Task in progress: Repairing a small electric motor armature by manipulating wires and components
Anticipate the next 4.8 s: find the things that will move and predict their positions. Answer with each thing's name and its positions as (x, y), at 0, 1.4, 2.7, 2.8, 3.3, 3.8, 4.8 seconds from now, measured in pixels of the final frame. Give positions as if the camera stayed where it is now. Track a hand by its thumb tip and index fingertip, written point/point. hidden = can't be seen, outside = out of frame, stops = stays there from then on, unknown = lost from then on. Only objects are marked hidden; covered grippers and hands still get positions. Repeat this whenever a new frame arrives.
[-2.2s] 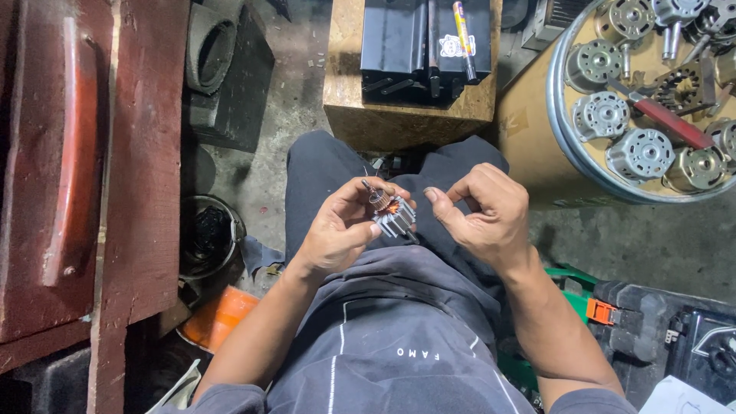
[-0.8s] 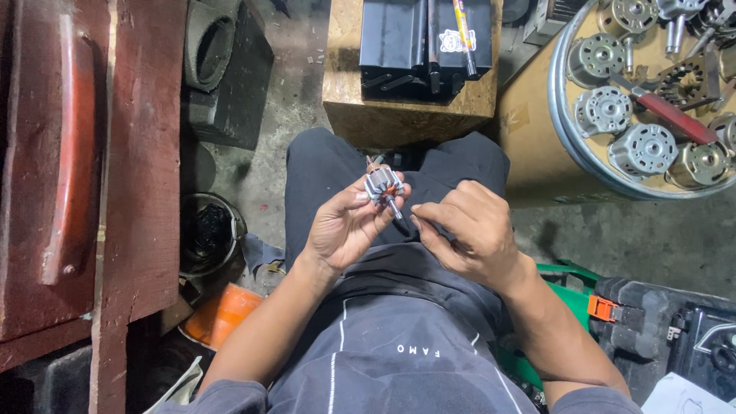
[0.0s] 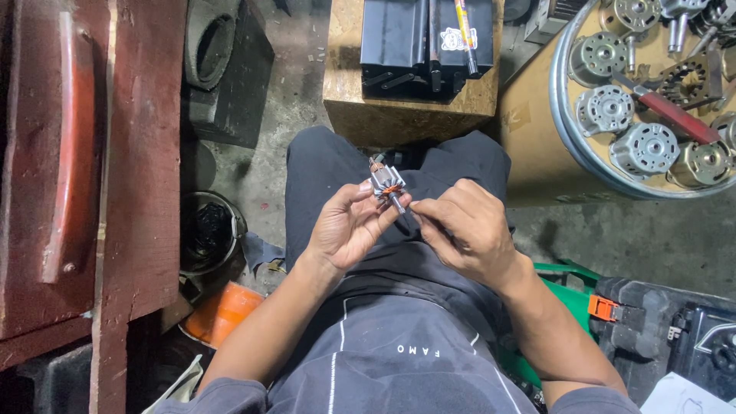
small motor armature with copper windings: (388, 183) (383, 185) (384, 186) (385, 187) (395, 201) (395, 203) (400, 209)
left hand: (366, 193)/(385, 175) (362, 196)/(386, 173) (365, 189)/(381, 173) (368, 187)/(381, 173) (390, 199)/(395, 190) (392, 201)/(395, 193) (397, 226)/(400, 181)
right hand: (419, 210)/(411, 209) (408, 219)/(399, 186) (412, 210)/(402, 195) (417, 208)/(408, 201) (407, 190)/(402, 192) (408, 188)/(405, 190) (421, 187)/(428, 192)

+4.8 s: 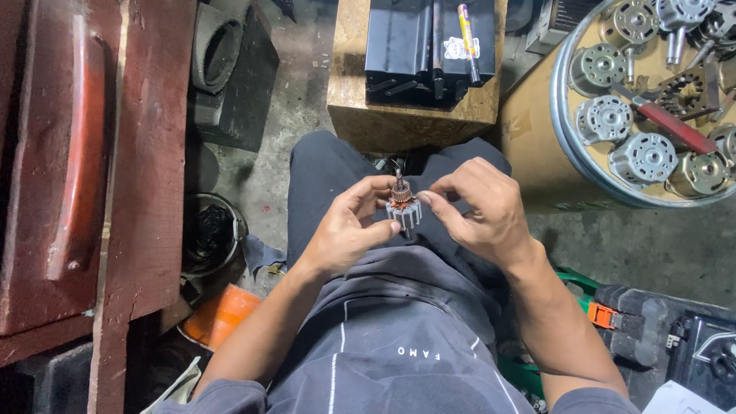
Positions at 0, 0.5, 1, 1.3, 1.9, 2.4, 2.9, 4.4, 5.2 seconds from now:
small motor armature with copper windings: (404, 210) (400, 220) (395, 219) (389, 209) (389, 188) (394, 194) (390, 200) (407, 214) (404, 213)
left hand: (400, 227)/(404, 182) (394, 236)/(399, 194) (384, 232)/(395, 187) (375, 220)/(387, 176) (372, 201)/(388, 164) (386, 195)/(387, 178) (395, 200)/(382, 185) (410, 233)/(401, 191) (404, 233)/(400, 189)
right hand: (424, 188)/(431, 193) (427, 194)/(444, 203) (424, 200)/(440, 213) (425, 207)/(436, 217) (426, 217)/(415, 210) (421, 205)/(410, 207) (420, 189)/(419, 196) (431, 181)/(438, 186) (427, 186)/(438, 191)

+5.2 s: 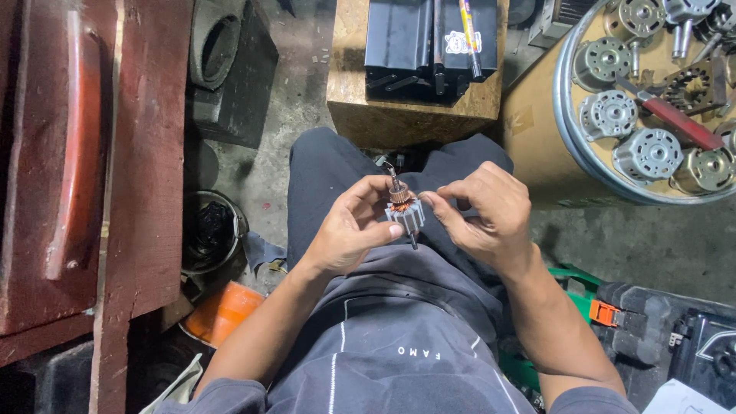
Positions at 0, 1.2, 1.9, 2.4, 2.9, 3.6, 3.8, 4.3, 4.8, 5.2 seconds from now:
small motor armature with copper windings: (405, 213) (395, 226) (389, 225) (386, 223) (384, 223) (377, 195) (380, 193) (393, 190) (396, 202) (397, 207)
left hand: (404, 233)/(401, 189) (379, 239)/(394, 196) (371, 236)/(388, 194) (366, 231)/(387, 189) (365, 231)/(386, 190) (362, 205)/(382, 163) (365, 202)/(384, 162) (376, 194)/(391, 165) (394, 200)/(392, 185) (401, 207)/(395, 190)
right hand: (427, 185)/(439, 191) (427, 201)/(443, 207) (425, 206)/(441, 214) (427, 208)/(442, 219) (428, 209)/(444, 220) (421, 223)/(414, 221) (419, 223)/(408, 221) (419, 213)/(412, 212) (421, 208)/(414, 208) (418, 197)/(419, 197)

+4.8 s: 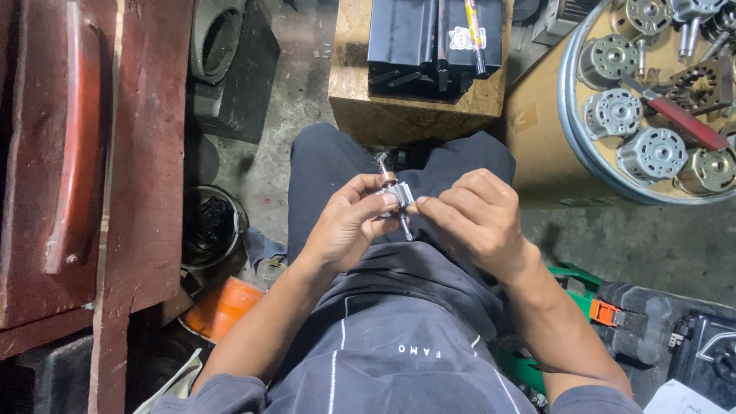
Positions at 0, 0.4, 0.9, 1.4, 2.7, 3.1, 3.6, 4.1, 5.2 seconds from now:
small motor armature with copper windings: (397, 198) (398, 203) (405, 207) (397, 230) (380, 228) (377, 209) (377, 191) (391, 186) (396, 205)
left hand: (396, 196)/(393, 181) (402, 203)/(396, 186) (409, 227)/(403, 183) (380, 242)/(398, 203) (360, 235)/(384, 195) (361, 217)/(382, 174) (363, 200)/(384, 161) (375, 188)/(387, 170) (397, 200)/(395, 189)
right hand: (423, 204)/(416, 204) (420, 193)/(421, 193) (427, 181)/(437, 185) (430, 202)/(452, 212) (427, 214)/(447, 227) (417, 225)/(432, 236) (413, 234)/(409, 234) (416, 228)/(411, 220) (413, 187)/(412, 191)

